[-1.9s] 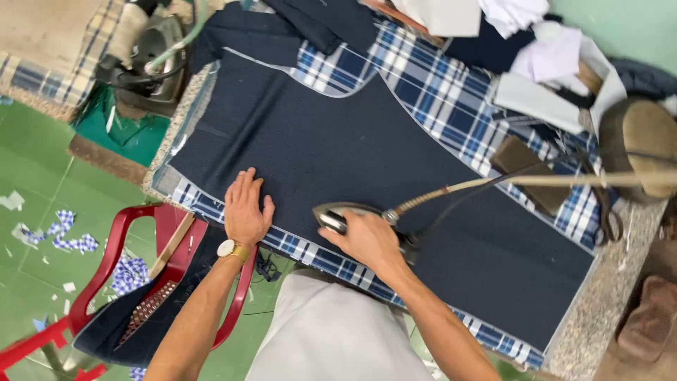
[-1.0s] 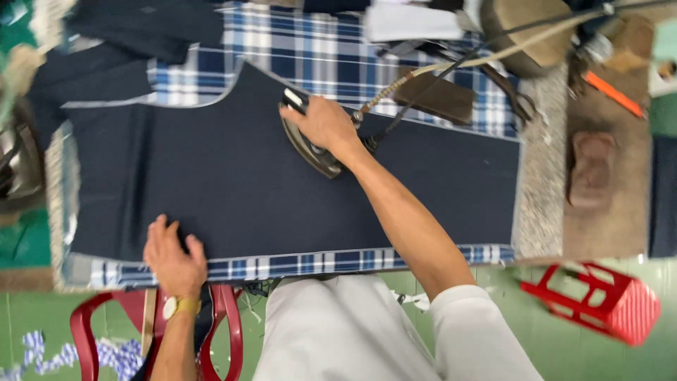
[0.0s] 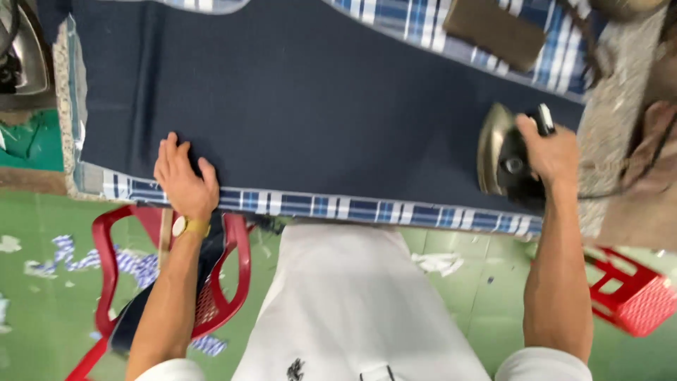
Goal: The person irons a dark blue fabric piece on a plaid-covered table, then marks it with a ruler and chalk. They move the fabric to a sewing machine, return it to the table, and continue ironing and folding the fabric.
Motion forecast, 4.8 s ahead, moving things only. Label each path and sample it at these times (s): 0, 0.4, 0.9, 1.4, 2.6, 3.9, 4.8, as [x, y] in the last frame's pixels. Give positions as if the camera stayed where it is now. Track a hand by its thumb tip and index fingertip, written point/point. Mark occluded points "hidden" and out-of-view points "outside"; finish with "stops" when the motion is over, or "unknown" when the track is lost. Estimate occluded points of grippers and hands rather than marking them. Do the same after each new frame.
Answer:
steam iron with black handle and hose: [513, 153] [347, 151] [371, 183] [576, 201] [671, 151] outside outside
dark blue trouser fabric panel: [307, 106] [307, 106] [307, 106] [307, 106] [307, 106] [373, 87] [355, 143]
left hand: [201, 160]/[188, 145] [197, 160]/[194, 145] [204, 158]/[196, 144] [355, 170]/[353, 156] [364, 166]/[354, 155] outside [201, 170]/[194, 157]
right hand: [522, 119]/[529, 142] [292, 170]/[315, 162] [316, 189]/[331, 185] [549, 181]/[553, 191] [648, 123]/[652, 123] [637, 106]/[650, 100] [522, 229]/[523, 221]

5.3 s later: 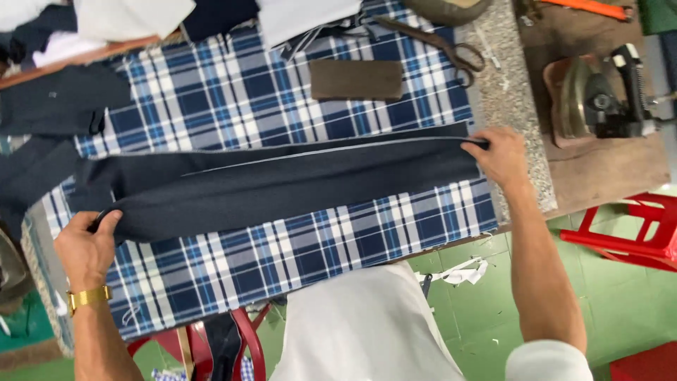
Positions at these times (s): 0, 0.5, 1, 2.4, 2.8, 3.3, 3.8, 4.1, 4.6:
dark blue trouser fabric panel: [291, 185] [273, 175] [317, 193] outside outside outside stops
dark blue trouser fabric panel: outside outside outside outside outside outside outside outside [616, 248]
left hand: [116, 212]/[107, 221] [206, 230]/[218, 237] [287, 214]/[296, 206] outside outside outside/[666, 84] outside outside [592, 253]/[606, 229]
right hand: [462, 144]/[471, 139] [443, 163]/[434, 191] [506, 217]/[503, 226] outside outside outside/[672, 188] outside [669, 264]/outside [669, 241]/[658, 234]

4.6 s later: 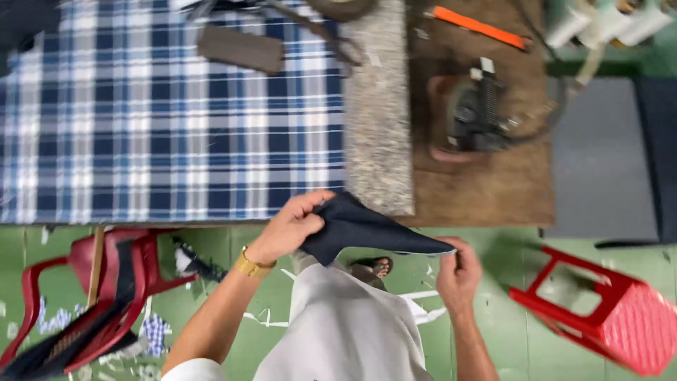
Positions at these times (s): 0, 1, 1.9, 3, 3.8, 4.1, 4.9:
dark blue trouser fabric panel: [365, 230] [137, 127] outside [130, 144] [142, 131] [129, 130] [129, 130]
left hand: [323, 220]/[345, 201] [14, 191]/outside unknown
right hand: [448, 250]/[440, 240] [121, 33]/[116, 26] [138, 11]/[123, 3] [220, 61]/[240, 37] [220, 91]/[241, 68] [207, 146]/[224, 120] [192, 177]/[200, 148]

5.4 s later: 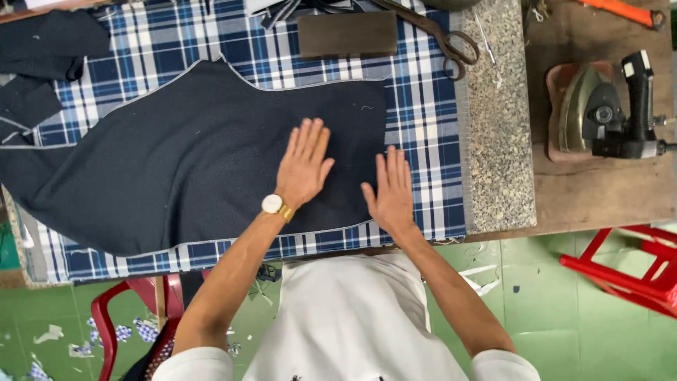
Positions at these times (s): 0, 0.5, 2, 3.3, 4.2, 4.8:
long wooden ruler: [48, 11] [48, 11] [48, 11] [12, 0] [1, 76] outside
blue tailor's chalk: hidden hidden hidden outside [287, 42] [310, 204]
left hand: [336, 158]/[330, 128] [351, 140]/[340, 106] [250, 114]/[235, 83] [83, 2]/outside [77, 110]/[62, 99] outside
right hand: [363, 184]/[377, 156] [357, 154]/[367, 122] [351, 186]/[369, 154] outside [286, 44]/[289, 43] [307, 204]/[305, 204]

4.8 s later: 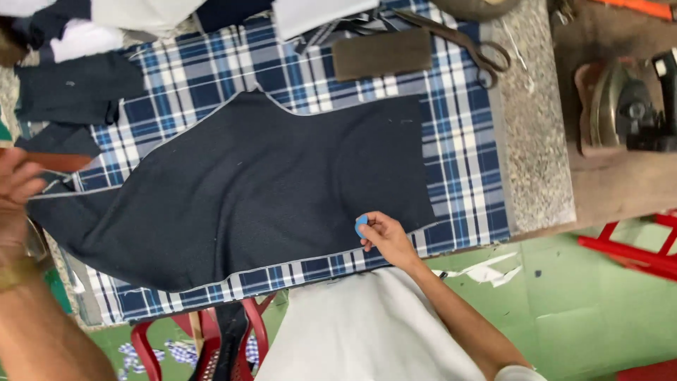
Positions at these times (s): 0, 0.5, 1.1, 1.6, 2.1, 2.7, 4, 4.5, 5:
long wooden ruler: [48, 161] [134, 151] [326, 189] [328, 180] [320, 181] [310, 180] [294, 169] [337, 177] [400, 245]
blue tailor's chalk: [362, 225] [412, 224] [402, 236] [400, 239] [410, 197] [393, 181] [387, 250] [361, 251] [405, 229]
left hand: outside/[1, 148] [150, 111]/[139, 75] [343, 182]/[352, 165] [347, 177]/[351, 166] [344, 177]/[354, 165] [346, 177]/[352, 166] [319, 153]/[319, 146] [328, 152]/[323, 141] [369, 219]/[364, 206]
right hand: [360, 227]/[357, 226] [412, 224]/[408, 221] [401, 242]/[399, 233] [401, 242]/[396, 239] [411, 203]/[413, 192] [394, 188]/[395, 178] [392, 252]/[389, 247] [365, 249]/[364, 251] [411, 231]/[408, 226]

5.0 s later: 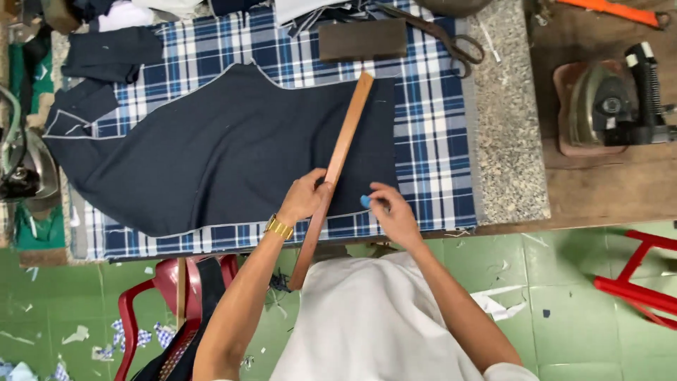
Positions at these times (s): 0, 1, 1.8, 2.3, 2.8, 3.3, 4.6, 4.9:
long wooden ruler: [331, 180] [352, 173] [353, 169] [353, 170] [352, 170] [352, 170] [352, 175] [351, 176]
blue tailor's chalk: [366, 201] [380, 210] [382, 217] [383, 217] [383, 217] [382, 216] [393, 129] [366, 119]
left hand: [331, 184]/[331, 174] [352, 183]/[345, 165] [356, 185]/[348, 151] stops
right hand: [371, 203]/[370, 199] [388, 211]/[383, 209] [388, 219]/[384, 216] [390, 217]/[384, 214] [390, 218]/[384, 214] [389, 217]/[384, 214] [397, 131]/[397, 124] [370, 123]/[369, 111]

